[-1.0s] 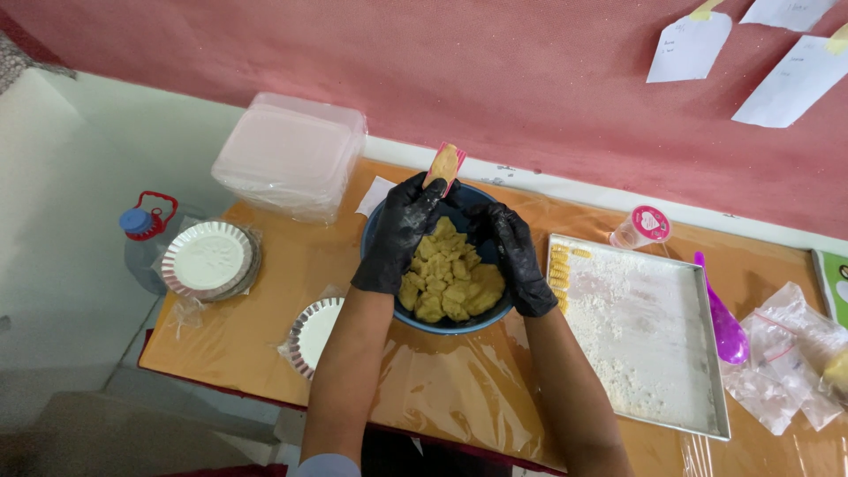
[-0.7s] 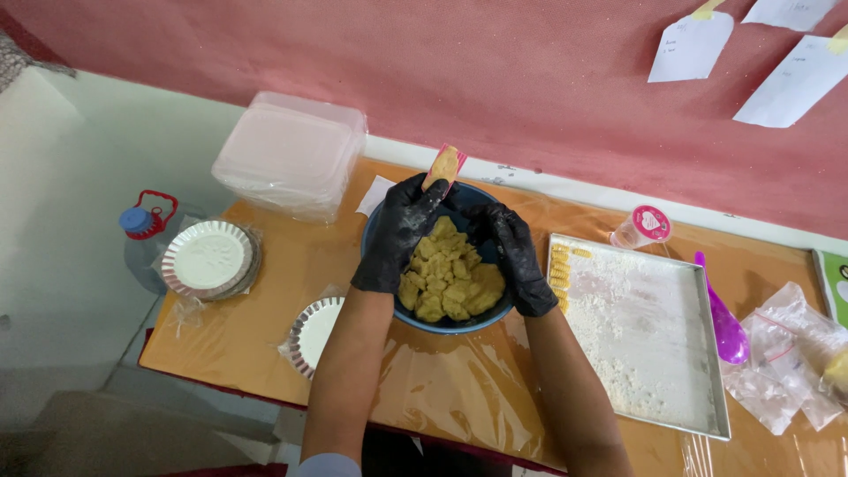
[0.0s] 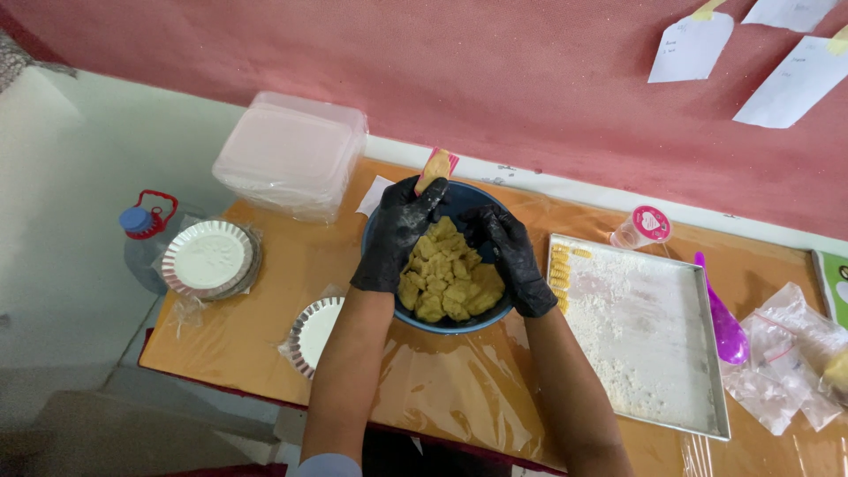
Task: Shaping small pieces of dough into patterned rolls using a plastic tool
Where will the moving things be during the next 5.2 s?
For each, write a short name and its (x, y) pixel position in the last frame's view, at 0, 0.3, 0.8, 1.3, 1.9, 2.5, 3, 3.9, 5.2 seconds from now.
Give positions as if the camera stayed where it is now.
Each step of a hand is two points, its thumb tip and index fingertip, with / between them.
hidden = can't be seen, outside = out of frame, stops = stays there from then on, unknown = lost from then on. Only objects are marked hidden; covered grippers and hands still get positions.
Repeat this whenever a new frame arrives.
pink ridged plastic shaping tool: (437, 172) (428, 163) (463, 187) (477, 201) (454, 191) (454, 191) (451, 190) (450, 194) (442, 194)
small piece of yellow dough: (435, 171) (427, 161) (464, 182) (479, 196) (452, 187) (452, 187) (451, 189) (450, 194) (438, 192)
left hand: (445, 183)/(442, 201) (437, 175)/(445, 178) (455, 194)/(452, 176) (468, 212)/(467, 198) (469, 203)/(460, 210) (465, 201)/(459, 208) (455, 190)/(446, 159) (447, 182)/(444, 167) (466, 202)/(456, 178)
right hand: (484, 214)/(471, 210) (483, 214)/(472, 213) (446, 237)/(446, 224) (456, 238)/(455, 229) (458, 225)/(457, 221) (466, 215)/(459, 218) (470, 218)/(462, 209) (465, 220)/(459, 220) (462, 227)/(457, 226)

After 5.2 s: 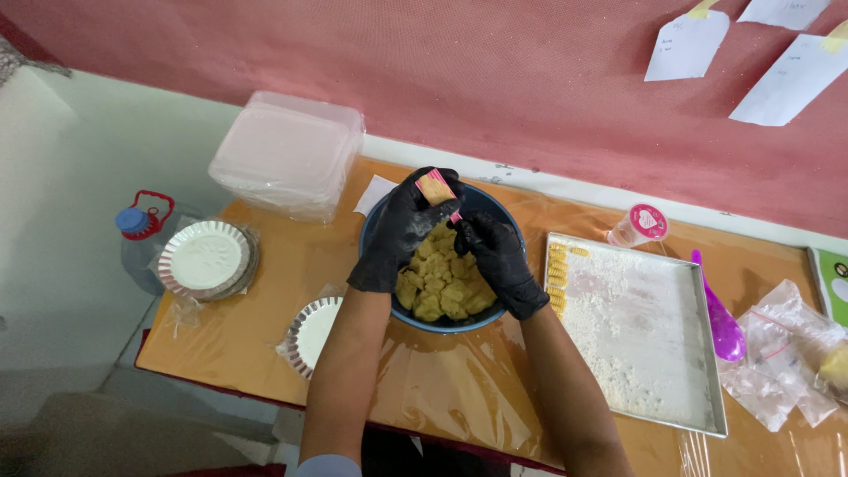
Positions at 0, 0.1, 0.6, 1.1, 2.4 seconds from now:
left hand: (464, 202)/(453, 177) (457, 201)/(447, 180) (455, 195)/(454, 182) (444, 181)/(443, 162) (423, 177)/(442, 162)
right hand: (460, 226)/(454, 225) (461, 225)/(455, 225) (458, 228)/(452, 229) (459, 225)/(454, 231) (461, 222)/(459, 242)

